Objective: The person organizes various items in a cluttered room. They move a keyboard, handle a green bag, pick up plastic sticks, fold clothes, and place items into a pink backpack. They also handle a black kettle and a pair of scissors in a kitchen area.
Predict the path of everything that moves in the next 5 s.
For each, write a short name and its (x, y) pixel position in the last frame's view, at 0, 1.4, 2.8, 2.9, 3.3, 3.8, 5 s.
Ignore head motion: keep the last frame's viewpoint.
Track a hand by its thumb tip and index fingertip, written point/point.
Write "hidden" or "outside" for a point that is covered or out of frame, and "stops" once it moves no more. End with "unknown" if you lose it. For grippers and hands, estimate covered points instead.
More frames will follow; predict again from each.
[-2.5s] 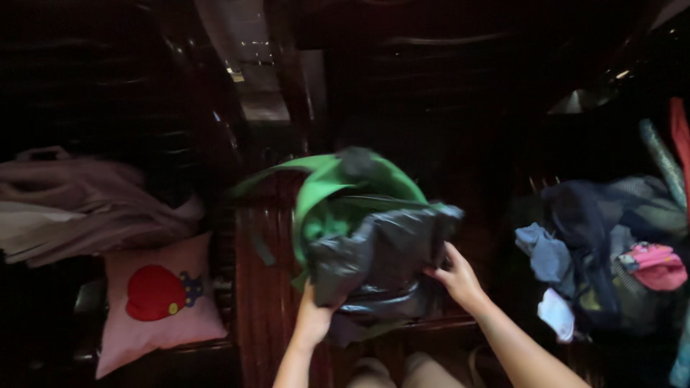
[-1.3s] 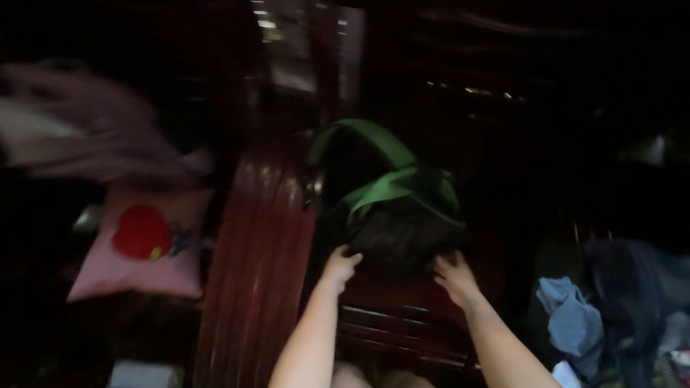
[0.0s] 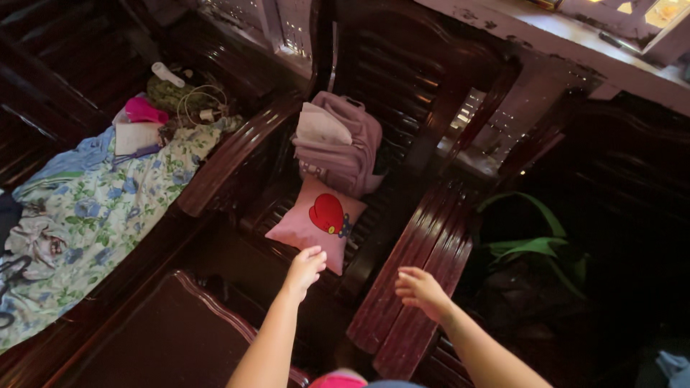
pink backpack: (340, 145) (332, 126) (329, 113) stops
folded white papers: (321, 126) (321, 126) (315, 114) (309, 102) (279, 126) (291, 131) (311, 134)
left hand: (324, 255)/(321, 249) (304, 137)/(297, 121) (299, 130)/(287, 121) (298, 134)/(295, 134) (278, 128)/(297, 138) (280, 126)/(291, 131) (296, 141)/(302, 139)
right hand: (403, 273)/(399, 270) (338, 138)/(350, 128) (329, 124)/(328, 113) (329, 114)/(326, 101) (284, 128)/(279, 115) (302, 130)/(318, 134) (329, 141)/(327, 143)

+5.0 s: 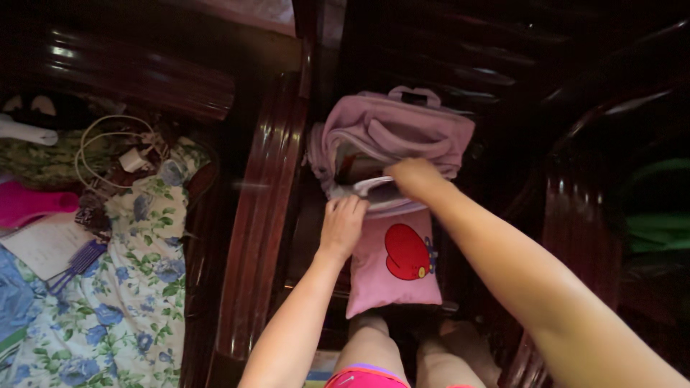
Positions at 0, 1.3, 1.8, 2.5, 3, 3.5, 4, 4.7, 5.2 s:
pink backpack: (390, 149) (396, 150) (401, 145) (393, 145) (399, 138) (419, 140) outside outside outside
clear water bottle with black cap: hidden hidden hidden hidden hidden (496, 139) outside outside outside
left hand: (360, 214)/(366, 204) (441, 174)/(439, 169) (401, 180)/(398, 177) (323, 179)/(321, 178) (396, 167)/(390, 145) (435, 132)/(440, 111) outside outside outside
right hand: (400, 180)/(392, 180) (448, 177)/(447, 173) (438, 183)/(442, 174) (445, 169)/(450, 163) (443, 176)/(449, 169) (458, 165)/(460, 161) outside outside outside

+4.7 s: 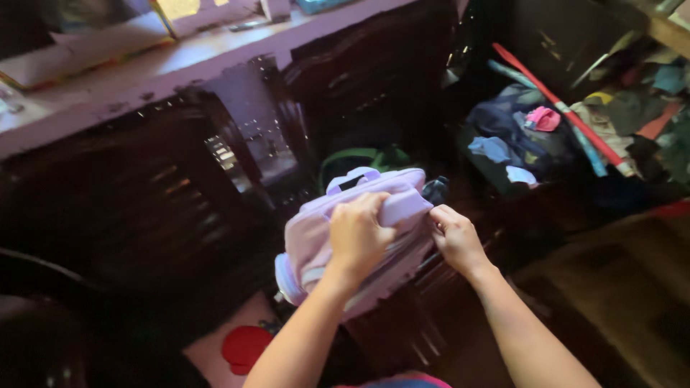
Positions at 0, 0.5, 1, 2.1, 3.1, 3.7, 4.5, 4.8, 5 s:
pink backpack: (354, 237) (386, 251) (401, 239) (424, 240) (474, 281) (474, 281) hidden hidden hidden
clear water bottle with black cap: (433, 196) (438, 197) (435, 198) (499, 175) (439, 357) outside hidden hidden hidden
left hand: (395, 220)/(390, 196) (365, 226)/(368, 213) (421, 225)/(407, 203) (451, 213)/(443, 208) (486, 367)/(413, 366) outside unknown
right hand: (427, 226)/(427, 219) (451, 196)/(451, 183) (442, 190)/(441, 186) (547, 149)/(538, 151) outside/(419, 357) outside unknown

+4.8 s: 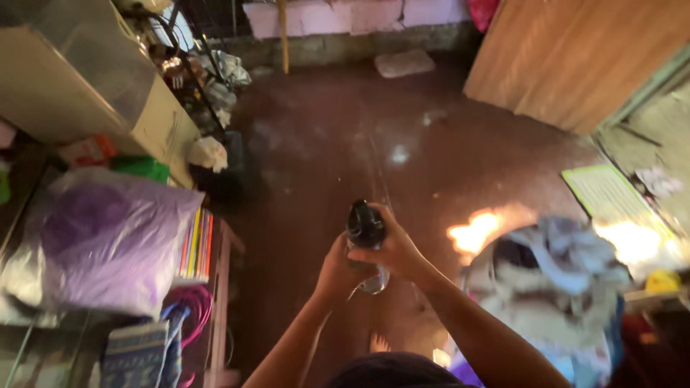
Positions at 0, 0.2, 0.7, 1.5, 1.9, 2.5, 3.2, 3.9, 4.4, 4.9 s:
clear water bottle with black cap: (369, 244) (362, 179) (335, 57) outside outside outside outside outside outside outside
left hand: (378, 272)/(355, 229) (372, 196)/(358, 167) (340, 67)/(335, 47) outside outside outside outside outside outside outside
right hand: (352, 256)/(360, 207) (349, 182)/(355, 145) (325, 61)/(335, 35) outside outside outside outside outside outside outside

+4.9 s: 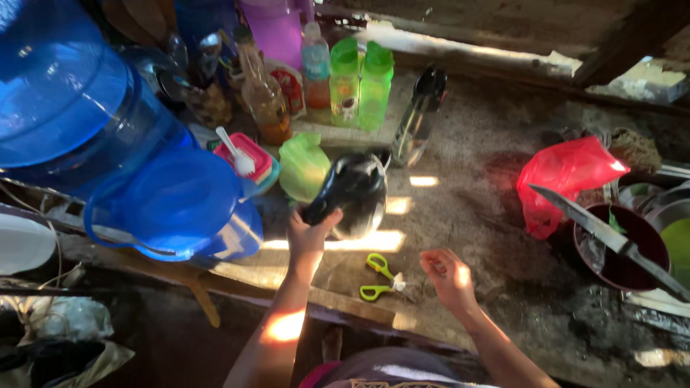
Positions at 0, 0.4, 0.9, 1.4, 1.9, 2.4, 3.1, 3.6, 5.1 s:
black and steel kettle: (351, 194) (324, 189) (318, 235) (247, 334) outside outside outside outside outside
green-handled scissors: (386, 282) (386, 281) (384, 283) (347, 264) (163, 357) outside outside outside outside
left hand: (339, 212)/(322, 209) (313, 219)/(284, 219) (305, 266)/(279, 269) outside outside outside outside outside outside
right hand: (423, 264)/(423, 257) (390, 293)/(399, 279) (394, 291)/(398, 281) (366, 269)/(355, 270) (176, 372)/(171, 379) outside outside outside outside

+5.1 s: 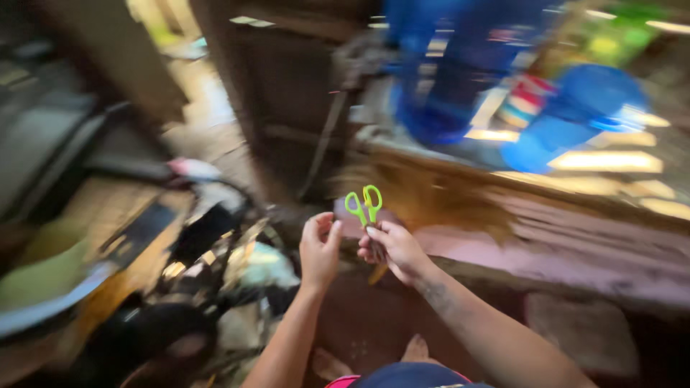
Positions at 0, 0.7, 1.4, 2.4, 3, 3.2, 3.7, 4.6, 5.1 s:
green-handled scissors: (368, 218) (663, 280) outside outside outside outside outside outside outside
blue plastic pitcher: (577, 116) (577, 116) (541, 116) (620, 75) (607, 89) stops
left hand: (340, 224)/(331, 216) (539, 193)/(522, 177) (506, 115)/(497, 120) (605, 79)/(602, 73) outside outside outside outside outside
right hand: (373, 230)/(366, 233) (665, 297)/(652, 293) outside/(688, 211) outside outside outside outside outside outside

